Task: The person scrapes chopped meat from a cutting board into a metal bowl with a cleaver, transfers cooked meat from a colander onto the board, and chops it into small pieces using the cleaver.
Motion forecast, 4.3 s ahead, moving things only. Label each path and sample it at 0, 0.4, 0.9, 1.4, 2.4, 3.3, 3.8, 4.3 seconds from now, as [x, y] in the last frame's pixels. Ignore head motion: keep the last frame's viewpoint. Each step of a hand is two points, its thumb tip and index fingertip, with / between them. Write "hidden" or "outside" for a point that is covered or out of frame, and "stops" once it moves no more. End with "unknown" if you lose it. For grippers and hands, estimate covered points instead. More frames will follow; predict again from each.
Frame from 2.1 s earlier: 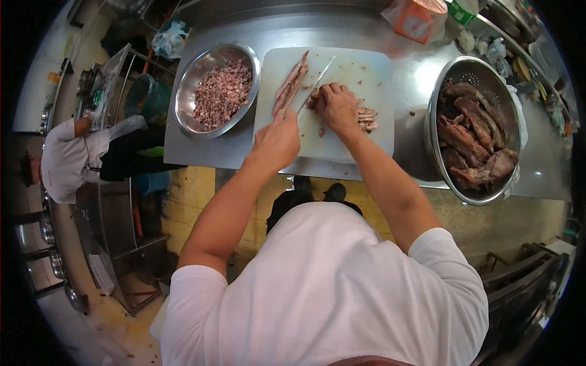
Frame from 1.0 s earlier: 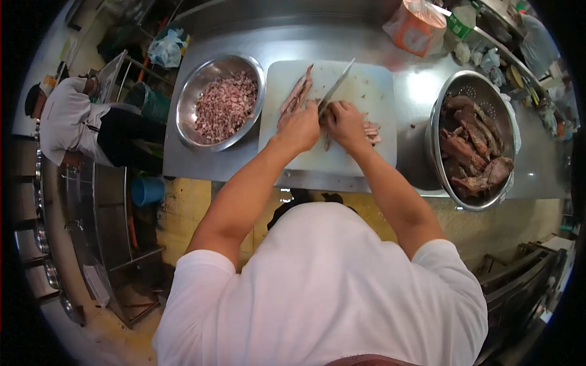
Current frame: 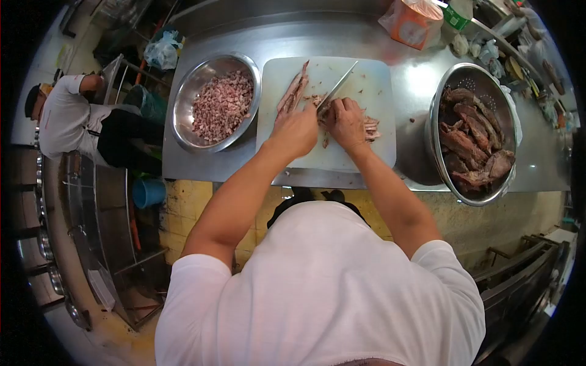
steel cleaver with wooden handle: [335, 88] [335, 96] [344, 94] [342, 101] [328, 91] [346, 107] [354, 100] [352, 106]
left hand: [305, 128]/[306, 118] [304, 139]/[302, 129] [310, 132]/[309, 126] [308, 142]/[307, 128] [306, 124]/[299, 121] [313, 147]/[313, 139] [319, 134]/[317, 125] [319, 145]/[316, 139]
right hand: [331, 112]/[334, 106] [337, 114]/[339, 107] [338, 113]/[340, 108] [341, 115]/[344, 109] [348, 111]/[350, 99] [346, 121]/[347, 115] stops

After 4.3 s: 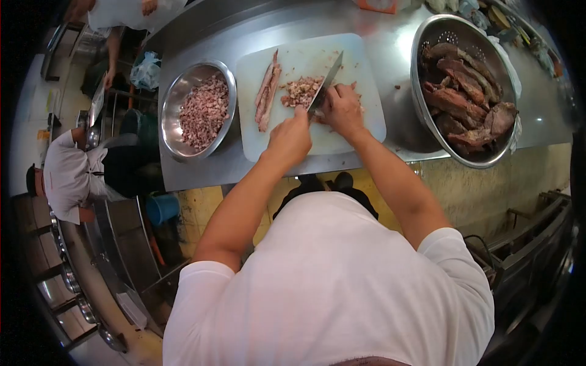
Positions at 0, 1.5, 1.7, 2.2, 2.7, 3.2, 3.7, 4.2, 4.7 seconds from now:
steel cleaver with wooden handle: [325, 84] [327, 82] [297, 88] [305, 89] [308, 101] [323, 93] [319, 107] [329, 93] [326, 103]
bunch of sliced meat pieces: [340, 105] [339, 109] [339, 111] [331, 113] [324, 113] [326, 112] [332, 113] stops
left hand: [300, 130]/[296, 125] [306, 116]/[300, 109] [285, 125]/[277, 121] [284, 134]/[284, 125] [281, 143]/[283, 132] [292, 132]/[293, 123] [291, 150]/[289, 143] [301, 131]/[300, 123] [292, 143]/[295, 134]
right hand: [327, 99]/[327, 94] [333, 101]/[334, 98] [335, 124]/[337, 93] [325, 109]/[345, 73] [324, 125]/[322, 104] [325, 125]/[325, 110] stops

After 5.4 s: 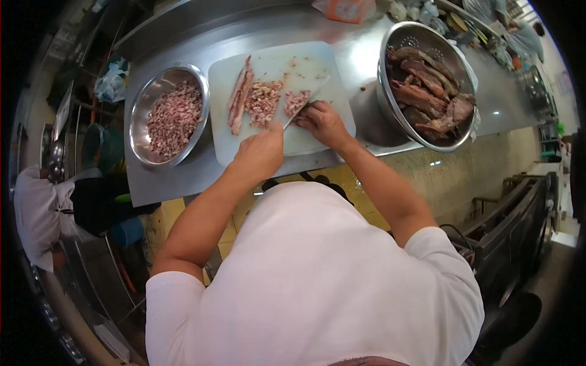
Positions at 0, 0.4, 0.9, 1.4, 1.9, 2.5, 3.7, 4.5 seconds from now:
steel cleaver with wooden handle: [305, 103] [306, 105] [313, 96] [309, 103] [319, 99] [323, 101] [321, 104] [325, 112]
left hand: [275, 138]/[275, 130] [275, 145]/[276, 133] [281, 129]/[281, 119] [276, 147]/[277, 138] [289, 132]/[287, 125] [289, 138]/[289, 129] [285, 142]/[286, 133] [292, 149]/[289, 141]
right hand: [302, 123]/[303, 116] [308, 123]/[307, 113] [310, 122]/[310, 117] [311, 125]/[315, 118] [314, 126]/[316, 120] [319, 127]/[318, 121] [316, 127]/[317, 119] [324, 125]/[325, 121]

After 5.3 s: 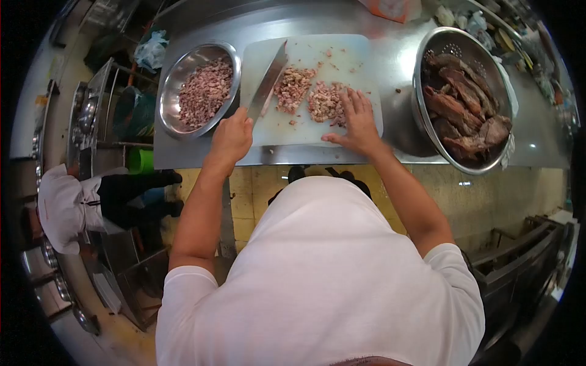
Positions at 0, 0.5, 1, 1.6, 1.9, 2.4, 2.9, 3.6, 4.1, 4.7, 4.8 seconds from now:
steel cleaver with wooden handle: [267, 82] [258, 91] [259, 112] [286, 94] [190, 86] [244, 78] [286, 86] [244, 83] [153, 135] [222, 84] [241, 85]
bunch of sliced meat pieces: [330, 102] [317, 97] [307, 96] [286, 94] [299, 104] [298, 99] [329, 95] [223, 74] hidden hidden hidden
broad strip of cooked meat: hidden hidden hidden hidden hidden hidden hidden hidden [252, 86] [278, 86] [301, 87]
left hand: [252, 119]/[246, 120] [248, 126]/[242, 126] [256, 142]/[253, 142] [290, 120]/[286, 124] [196, 114]/[196, 116] [234, 116]/[234, 115] [274, 121]/[274, 121] [252, 121]/[248, 123] [169, 159]/[170, 157] [223, 123]/[224, 125] [238, 124]/[238, 127]
right hand: [326, 134]/[341, 93] [306, 69]/[331, 43] [297, 126]/[306, 71] [275, 84]/[281, 71] [178, 85]/[179, 70] [285, 114]/[300, 81] [325, 94]/[347, 60] [232, 81]/[232, 68] [268, 87]/[261, 83] [291, 70]/[292, 66] [307, 83]/[311, 81]

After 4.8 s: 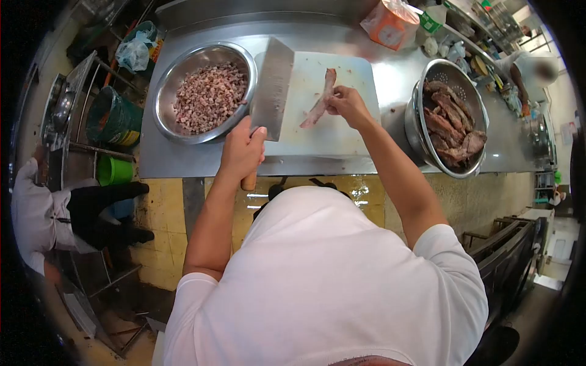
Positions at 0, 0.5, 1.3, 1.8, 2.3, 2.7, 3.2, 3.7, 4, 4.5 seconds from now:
steel cleaver with wooden handle: [272, 90] [334, 98] [334, 99] [331, 111] [339, 96] [266, 99] [217, 120] [287, 105] [334, 109] [360, 109]
broad strip of cooked meat: [321, 101] [332, 107] [331, 109] [335, 105] [332, 105] [326, 110] [331, 102] stops
long strip of cooked meat: [272, 88] [272, 88] [272, 88] [272, 88] [272, 88] [273, 88] [273, 87] [342, 103] [347, 122] [357, 116]
left hand: [265, 129]/[263, 133] [309, 138]/[306, 131] [309, 134]/[305, 127] [303, 150]/[302, 142] [313, 135]/[310, 129] [255, 142]/[248, 144] [220, 159]/[218, 164] [272, 143]/[264, 148] [311, 140]/[304, 140] [330, 141]/[329, 133]
right hand: [324, 97]/[325, 96] [338, 107]/[338, 99] [337, 110]/[338, 101] [340, 109]/[341, 102] [338, 108]/[340, 102] [320, 95]/[317, 89] [279, 94]/[271, 90] [346, 97]/[343, 96] [361, 116]/[365, 110] [361, 117]/[361, 110]

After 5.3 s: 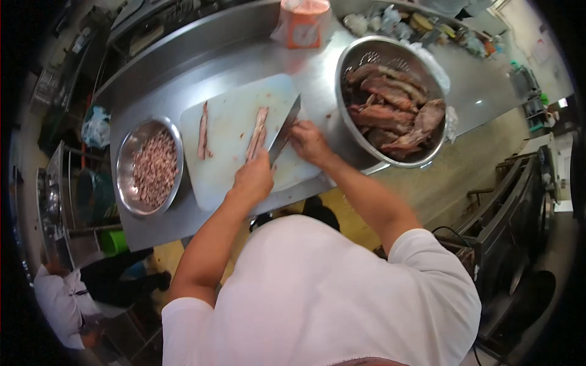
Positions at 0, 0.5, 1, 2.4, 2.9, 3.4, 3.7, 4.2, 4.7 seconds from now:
steel cleaver with wooden handle: [285, 131] [174, 151] [159, 188] [275, 133] [255, 137] [189, 166] [222, 148] [222, 131] [235, 131]
broad strip of cooked meat: [257, 134] [257, 134] [257, 134] [257, 134] [253, 135] [249, 137] [252, 143] [263, 143] [267, 141]
long strip of cooked meat: [287, 137] [261, 153] [257, 138] [257, 138] [250, 140] [244, 143] [247, 150] [258, 149] [269, 146]
thin strip of cooked meat: [202, 132] [202, 132] [214, 131] [279, 140] [276, 142] [252, 144] [254, 149] [262, 151] [264, 149]
left hand: [268, 166]/[262, 160] [182, 187]/[184, 187] [170, 223]/[171, 223] [250, 176]/[249, 164] [240, 168]/[235, 163] [199, 204]/[194, 201] [222, 193]/[218, 190] [216, 178]/[214, 173] [225, 170]/[219, 169]
right hand: [292, 139]/[292, 135] [257, 129]/[250, 123] [205, 144]/[201, 140] [287, 137]/[285, 133] [286, 146]/[282, 135] [243, 154]/[247, 131] [239, 147]/[245, 133] [236, 143]/[234, 138] [238, 144]/[239, 138]

